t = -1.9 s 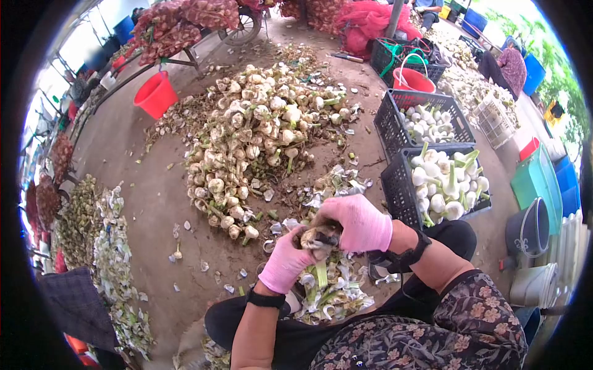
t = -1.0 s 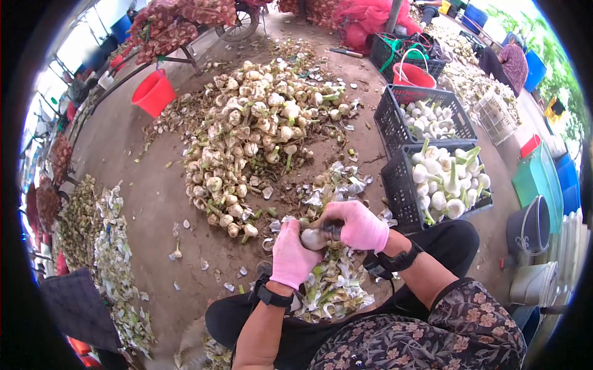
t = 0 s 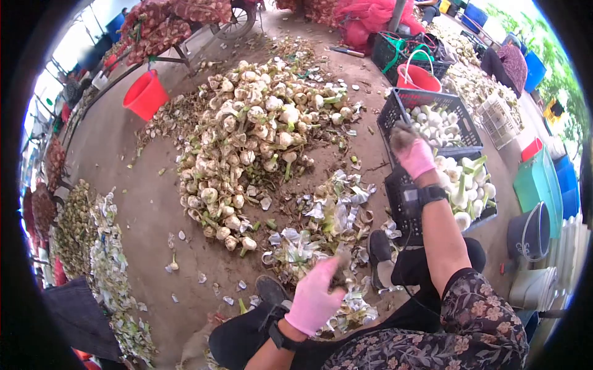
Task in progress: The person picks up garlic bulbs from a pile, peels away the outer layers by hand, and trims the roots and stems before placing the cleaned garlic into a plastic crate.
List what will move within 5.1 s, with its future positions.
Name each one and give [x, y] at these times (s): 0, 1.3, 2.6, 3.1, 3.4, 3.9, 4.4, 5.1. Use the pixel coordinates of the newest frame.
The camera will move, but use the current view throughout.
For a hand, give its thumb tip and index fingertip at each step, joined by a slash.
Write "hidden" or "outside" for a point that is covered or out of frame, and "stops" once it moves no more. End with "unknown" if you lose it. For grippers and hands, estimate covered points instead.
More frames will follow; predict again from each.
small knife: [400, 128] [315, 237] [330, 242] [343, 236] [338, 239] [352, 236] [338, 249] [349, 250]
garlic bulb with thin stem: hidden [295, 247] [298, 250] [314, 245] [306, 248] [320, 254] [311, 254] [320, 257]
left hand: [339, 284]/[343, 256] [299, 263]/[283, 237] [309, 262]/[291, 239] [299, 247]/[309, 236] [310, 261]/[300, 236] [320, 270]/[312, 241] [306, 262]/[307, 241] [320, 263]/[317, 243]
right hand: [397, 139]/[394, 130] [302, 233]/[292, 222] [312, 242]/[307, 223] [335, 239]/[324, 218] [337, 239]/[321, 218] [347, 238]/[331, 219] [337, 247]/[325, 235] [354, 252]/[332, 242]

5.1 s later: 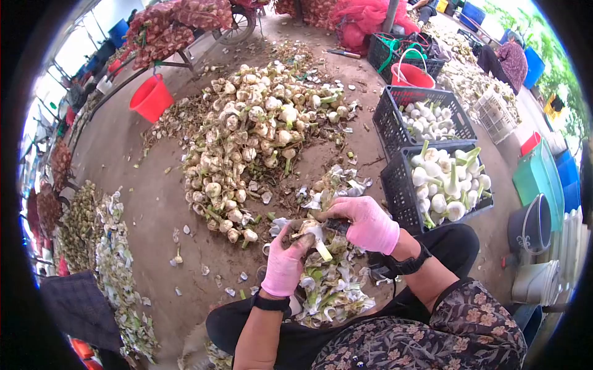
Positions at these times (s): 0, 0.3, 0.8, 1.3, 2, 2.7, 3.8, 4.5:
small knife: [335, 226] [334, 222] [378, 160] [405, 117] hidden hidden hidden [295, 235]
garlic bulb with thin stem: [309, 232] [329, 247] [313, 232] hidden hidden hidden hidden hidden
garlic bulb with green stem: hidden hidden hidden hidden hidden hidden [291, 240] [276, 250]
heap of garlic peels: [334, 185] [334, 185] [334, 185] [334, 185] [295, 244] [280, 260] [321, 281] [321, 281]
left hand: [309, 238]/[308, 221] [327, 251]/[323, 231] [315, 231]/[307, 219] [330, 245]/[328, 236] [314, 262]/[314, 237] [275, 278]/[266, 249] [294, 265]/[271, 233] [284, 264]/[264, 238]
right hand: [340, 228]/[319, 217] [335, 222]/[332, 215] [326, 250]/[317, 218] [415, 124]/[410, 115] [300, 244]/[296, 227] [277, 243]/[275, 239] [300, 218]/[291, 216] [273, 237]/[273, 229]

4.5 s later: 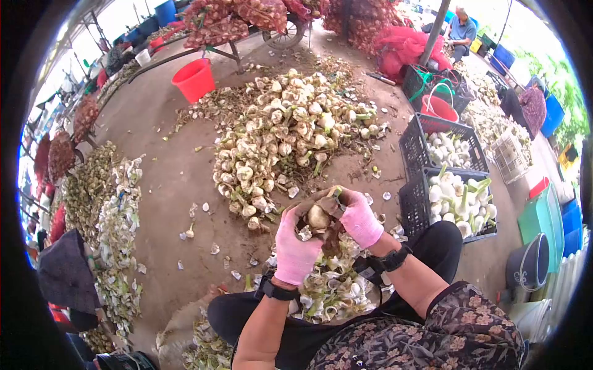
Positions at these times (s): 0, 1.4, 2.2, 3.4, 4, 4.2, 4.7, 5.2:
small knife: [339, 205] [350, 210] [344, 219] [352, 214] [345, 204] [358, 216] [360, 217] [364, 207]
garlic bulb with green stem: [319, 217] [322, 216] [323, 216] [330, 221] [338, 226] [335, 223] [347, 231] [356, 234]
left hand: [321, 233]/[310, 205] [340, 224]/[326, 203] [333, 231]/[323, 197] [340, 239]/[323, 204] [338, 231]/[332, 202] [340, 230]/[325, 199] [355, 234]/[344, 206] [362, 239]/[352, 206]
right hand: [322, 203]/[319, 199] [340, 208]/[337, 202] [342, 216]/[336, 205] [348, 217]/[340, 207] [345, 204]/[350, 198] [359, 213]/[351, 198] [353, 222]/[347, 212] [365, 212]/[355, 203]

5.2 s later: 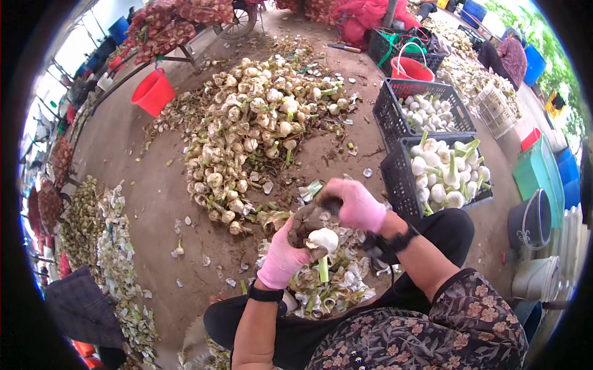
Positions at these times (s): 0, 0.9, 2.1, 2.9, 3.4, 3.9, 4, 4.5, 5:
small knife: [331, 205] [394, 114] [278, 158] [314, 181] [309, 191] [318, 193] [313, 196] [323, 197] [317, 209]
garlic bulb with green stem: [322, 241] [407, 100] hidden hidden hidden hidden hidden hidden hidden
garlic bulb with long green stem: hidden hidden [268, 164] [291, 191] [278, 203] [277, 199] [273, 204] [287, 213] [289, 213]
left hand: [329, 248]/[315, 209] [309, 245]/[296, 214] [270, 202]/[263, 175] [304, 202]/[279, 176] [287, 212]/[268, 183] [277, 204]/[271, 194] [283, 213]/[274, 193] [295, 231]/[281, 200] [291, 228]/[289, 198]
right hand: [333, 211]/[320, 202] [401, 120]/[396, 112] [279, 162]/[278, 158] [295, 173]/[293, 159] [306, 192]/[290, 175] [304, 192]/[299, 181] [297, 194]/[293, 184] [314, 196]/[306, 177] [323, 211]/[306, 201]

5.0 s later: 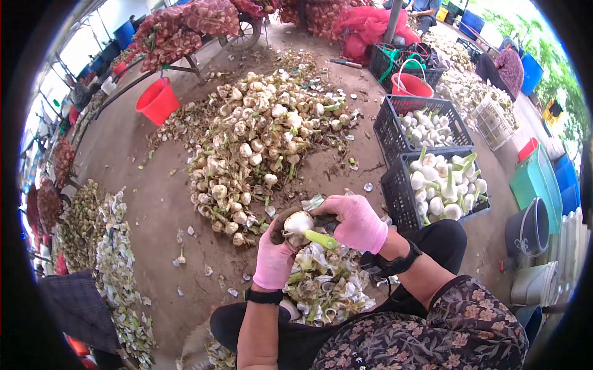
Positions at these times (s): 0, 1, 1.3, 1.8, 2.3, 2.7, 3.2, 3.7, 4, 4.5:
small knife: [324, 222] [323, 224] [317, 229] [320, 210] [336, 218] [325, 202] [316, 189] [311, 181] hidden hidden
garlic bulb with long green stem: [298, 226] [295, 225] [293, 228] [316, 245] [307, 234] [323, 217] [453, 158] hidden hidden hidden
garlic bulb with curved green stem: [271, 179] [271, 179] [271, 179] [271, 179] [271, 179] [271, 179] [271, 179] [271, 179] [269, 178] [273, 191]
left hand: [301, 239]/[298, 211] [288, 233]/[292, 214] [287, 234]/[293, 219] [294, 238]/[312, 230] [321, 242]/[306, 223] [304, 238]/[308, 223] [314, 232]/[321, 220] [324, 244]/[332, 229] [296, 234]/[291, 216] [283, 247]/[272, 220]
right hand: [329, 223]/[314, 214] [327, 226]/[312, 214] [326, 230]/[313, 219] [326, 208]/[323, 202] [322, 226]/[312, 204] [333, 206]/[320, 208] [454, 163]/[449, 154] [306, 185]/[305, 185] [278, 186]/[267, 180] [304, 222]/[296, 228]

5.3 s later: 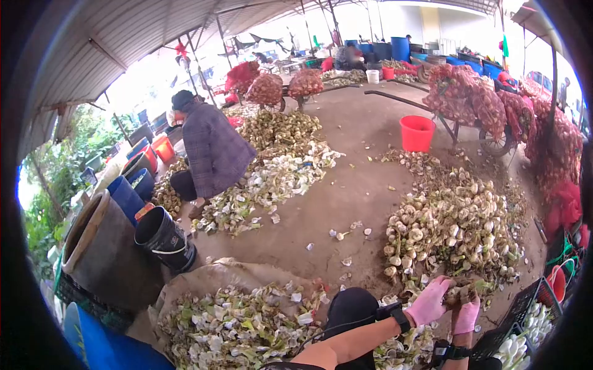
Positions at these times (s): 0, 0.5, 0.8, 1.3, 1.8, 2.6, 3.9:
garlic bulb with curved green stem: [453, 295] [451, 297] [451, 300] [450, 296] [449, 292] [450, 308] [447, 311]
left hand: [445, 303]/[452, 281] [440, 308]/[447, 285] [444, 289]/[452, 292] [451, 305]/[448, 282] [454, 301]/[452, 281] [436, 325]/[452, 296] [442, 303]/[449, 309]
right hand: [467, 288]/[465, 283] [463, 303]/[465, 288] [468, 307]/[471, 289] [461, 304]/[463, 289] [463, 302]/[465, 294] [447, 307]/[453, 299] [446, 305]/[452, 305]

